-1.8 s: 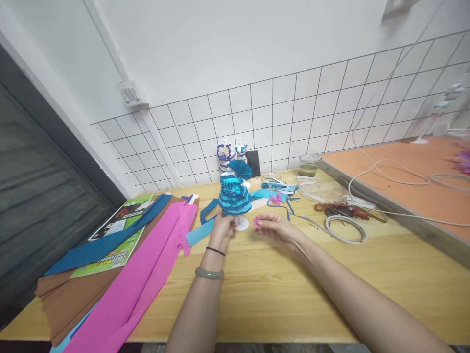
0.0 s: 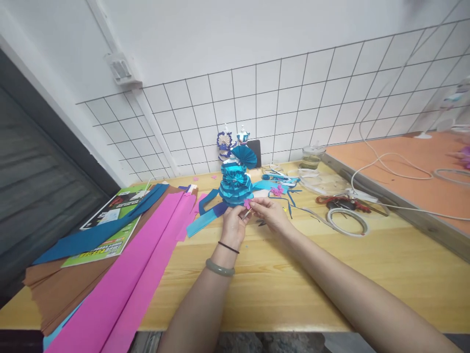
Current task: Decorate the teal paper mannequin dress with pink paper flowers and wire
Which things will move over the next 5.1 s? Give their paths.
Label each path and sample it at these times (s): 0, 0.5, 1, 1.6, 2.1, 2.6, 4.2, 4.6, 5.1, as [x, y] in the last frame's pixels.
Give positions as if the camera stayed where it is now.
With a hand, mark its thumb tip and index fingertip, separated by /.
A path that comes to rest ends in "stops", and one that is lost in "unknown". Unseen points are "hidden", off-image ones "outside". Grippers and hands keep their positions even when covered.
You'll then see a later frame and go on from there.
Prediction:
pink paper flower: [248, 204] [267, 195] [275, 196] [274, 201] [275, 202] [274, 201] [267, 225] stops
small pink paper cutouts: hidden [215, 176] [215, 176] [215, 176] [219, 177] [226, 176] [232, 235] [250, 234] [252, 241]
left hand: [247, 208]/[244, 205] [241, 221]/[240, 213] [194, 174]/[193, 176] [205, 173]/[202, 173] [222, 181]/[220, 178] [227, 177]/[225, 178] [234, 230]/[232, 224] [249, 227]/[247, 222] [250, 224]/[253, 224]
right hand: [251, 204]/[251, 202] [266, 198]/[268, 196] [272, 195]/[273, 194] [269, 196]/[270, 197] [269, 198]/[271, 200] [268, 196]/[268, 200] unknown

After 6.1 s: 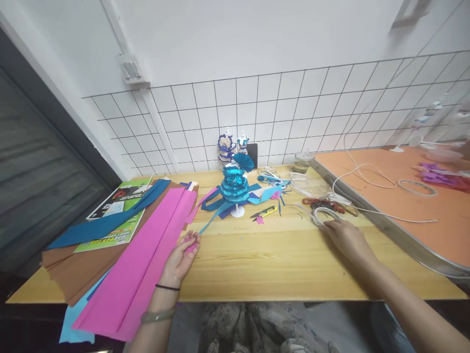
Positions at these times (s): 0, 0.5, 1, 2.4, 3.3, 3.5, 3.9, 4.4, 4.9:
small pink paper cutouts: [192, 247] [170, 267] [72, 351] [104, 321] [157, 249] [163, 241] [162, 243] [162, 252] hidden
pink crepe paper sheet: [142, 260] [142, 260] [151, 250] [160, 231] [163, 205] [163, 204] [151, 210] [151, 214] [155, 234]
left hand: [193, 240]/[190, 233] [173, 262]/[170, 252] [79, 344]/[68, 329] [102, 318]/[94, 308] [158, 240]/[155, 235] [159, 230]/[163, 226] [154, 234]/[158, 230] [159, 247]/[160, 242] [85, 303]/[74, 301]
right hand: [325, 227]/[324, 227] [251, 237]/[246, 232] [139, 325]/[117, 316] [133, 290]/[127, 289] [161, 210]/[161, 211] [162, 207]/[161, 208] [129, 224]/[133, 228] [125, 234]/[135, 236] [130, 263]/[127, 253]

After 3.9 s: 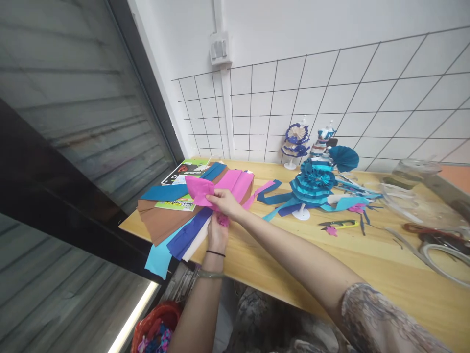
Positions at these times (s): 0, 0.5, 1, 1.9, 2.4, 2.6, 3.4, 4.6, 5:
pink crepe paper sheet: [218, 187] [219, 191] [220, 210] [219, 215] stops
white tape roll: [448, 265] [448, 265] [448, 265] [448, 265] [448, 265] [448, 265] [448, 265] [441, 251] [457, 250]
left hand: [217, 210]/[220, 207] [221, 223]/[221, 218] [168, 247]/[161, 243] [216, 235]/[208, 223] [288, 217]/[287, 214] [295, 213]/[293, 210] [324, 229]/[321, 227] [325, 232]/[326, 226] [331, 234]/[333, 230]
right hand: [206, 195]/[206, 199] [203, 203]/[208, 207] [205, 229]/[200, 219] [347, 255]/[330, 250] [342, 229]/[337, 231] [333, 227]/[332, 230] [341, 220]/[338, 225] [422, 248]/[425, 250] [445, 263]/[441, 248]

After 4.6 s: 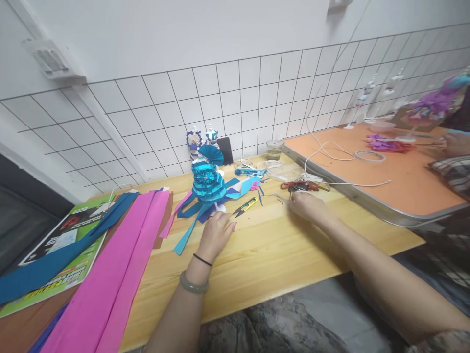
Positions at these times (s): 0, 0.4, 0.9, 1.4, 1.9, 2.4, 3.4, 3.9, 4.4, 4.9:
white tape roll: [300, 196] [300, 194] [268, 206] [268, 204] [267, 200] [266, 192] [257, 195] [254, 211] stops
left hand: [234, 223]/[234, 216] [236, 223]/[238, 218] [235, 221]/[239, 216] [237, 222]/[233, 210] [229, 219]/[229, 230] [215, 217]/[219, 213] [227, 214]/[225, 209] [241, 223]/[238, 216] [244, 228]/[245, 217] [243, 227]/[244, 216]
right hand: [290, 200]/[293, 200] [296, 207]/[292, 197] [269, 224]/[262, 213] [269, 219]/[260, 209] [268, 216]/[259, 206] [268, 212]/[259, 205] [257, 212]/[249, 206] [247, 224]/[245, 222] [248, 223]/[245, 225] [247, 221]/[247, 227]

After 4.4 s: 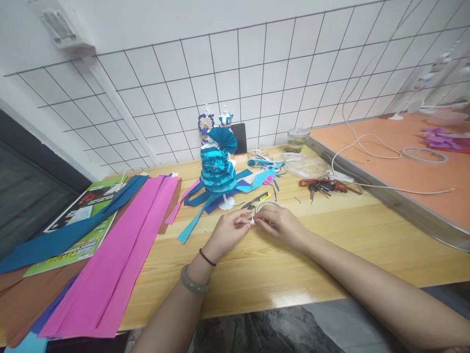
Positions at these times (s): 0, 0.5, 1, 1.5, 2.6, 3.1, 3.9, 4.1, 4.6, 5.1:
white tape roll: [268, 210] [269, 211] [270, 211] [270, 210] [269, 219] [269, 219] [269, 219] [269, 219] [269, 219] [279, 215]
yellow and black thread snips: [257, 201] [257, 201] [257, 201] [257, 201] hidden [264, 209] [257, 215] [256, 216] [267, 213] [293, 220]
small piece of white tape: [252, 222] [254, 222] [252, 224] [252, 227] [249, 224] [249, 222] [251, 227] [251, 227] [249, 226] [242, 228]
left hand: [254, 226]/[255, 214] [253, 225]/[254, 212] [254, 226]/[253, 217] [256, 228]/[253, 221] [252, 225]/[249, 217] [252, 224]/[250, 216] [254, 228]/[253, 218] [255, 228]/[253, 218] [252, 226]/[248, 209] [246, 218]/[244, 209]

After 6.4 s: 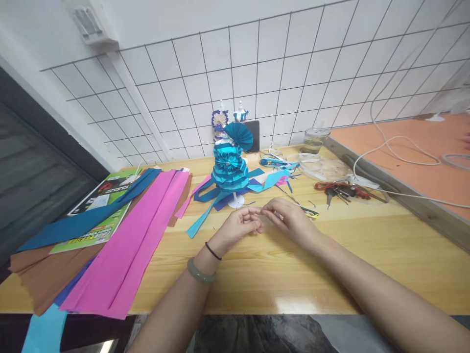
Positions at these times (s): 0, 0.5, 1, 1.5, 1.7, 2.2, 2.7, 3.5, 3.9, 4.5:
left hand: [264, 223]/[265, 214] [257, 222]/[263, 212] [260, 224]/[265, 216] [259, 223]/[264, 215] [258, 222]/[265, 215] [257, 220]/[265, 213] [260, 222]/[266, 213] [262, 221]/[268, 217] [264, 223]/[269, 226] [259, 219]/[266, 214]

